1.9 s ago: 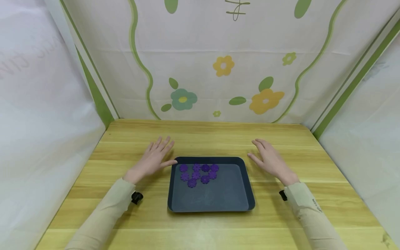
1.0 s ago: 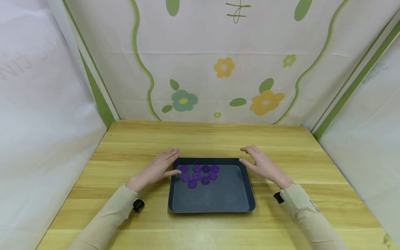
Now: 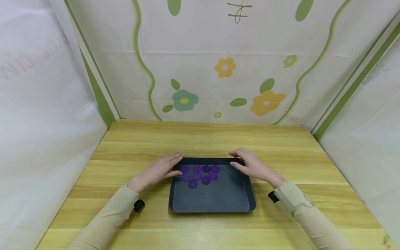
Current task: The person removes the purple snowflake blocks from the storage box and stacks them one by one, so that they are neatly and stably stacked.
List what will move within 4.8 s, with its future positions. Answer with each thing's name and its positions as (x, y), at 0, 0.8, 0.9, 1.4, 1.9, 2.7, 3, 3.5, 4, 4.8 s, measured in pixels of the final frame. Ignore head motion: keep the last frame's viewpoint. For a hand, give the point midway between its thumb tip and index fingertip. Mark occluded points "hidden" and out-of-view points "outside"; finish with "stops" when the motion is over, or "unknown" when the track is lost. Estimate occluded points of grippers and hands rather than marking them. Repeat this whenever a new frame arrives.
purple snowflake block: (214, 176) (214, 176) (214, 176) (214, 176) (214, 176) (214, 176) (214, 176) (213, 176) (215, 176) (237, 164)
right hand: (230, 161) (221, 171) (220, 172) (218, 175) (215, 176) (213, 177) (214, 177) (214, 178) (216, 179) (239, 167)

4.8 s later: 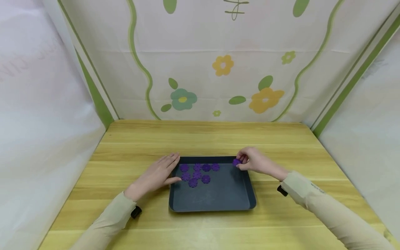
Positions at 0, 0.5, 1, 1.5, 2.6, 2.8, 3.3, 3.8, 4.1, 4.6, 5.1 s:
purple snowflake block: (236, 162) (253, 160) (261, 162) (266, 165) (265, 167) stops
right hand: (238, 165) (256, 163) (264, 165) (267, 168) (266, 170) (267, 169) (264, 164) (254, 162) (247, 162) (234, 163) (224, 168)

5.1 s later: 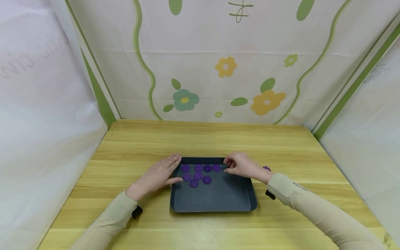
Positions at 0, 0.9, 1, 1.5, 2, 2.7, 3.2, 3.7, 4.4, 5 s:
purple snowflake block: (216, 168) (216, 168) (216, 168) (216, 169) (216, 170) (215, 170) (215, 171) (217, 171) (228, 166) (241, 162)
right hand: (225, 169) (218, 171) (218, 171) (217, 173) (216, 173) (216, 173) (217, 173) (218, 173) (230, 169) (244, 165)

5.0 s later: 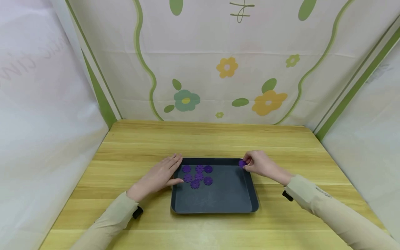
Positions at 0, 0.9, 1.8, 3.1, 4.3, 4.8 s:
purple snowflake block: (242, 163) (260, 164) (267, 169) stops
right hand: (245, 166) (263, 167) (272, 173) (271, 173) (258, 164) (247, 165)

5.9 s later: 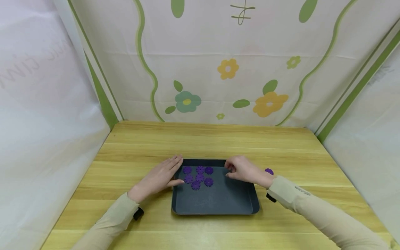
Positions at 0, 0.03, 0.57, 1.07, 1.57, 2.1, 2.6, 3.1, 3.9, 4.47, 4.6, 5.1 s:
purple snowflake block: (209, 182) (209, 182) (209, 182) (209, 182) (209, 182) (209, 182) (208, 182) (208, 182) (211, 181) (220, 178) (223, 176) (233, 171)
right hand: (227, 173) (226, 174) (220, 177) (214, 181) (211, 183) (210, 184) (210, 184) (210, 184) (213, 182) (223, 179) (225, 178) (235, 173)

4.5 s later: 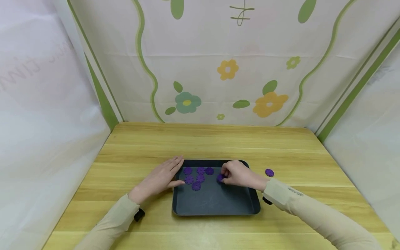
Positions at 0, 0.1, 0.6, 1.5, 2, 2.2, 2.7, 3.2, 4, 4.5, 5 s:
purple snowflake block: (221, 178) (223, 177) (233, 172) (248, 169) (259, 168) (264, 167) (268, 170) stops
right hand: (223, 180) (225, 179) (235, 174) (252, 173) (262, 171) (267, 170) (272, 173) stops

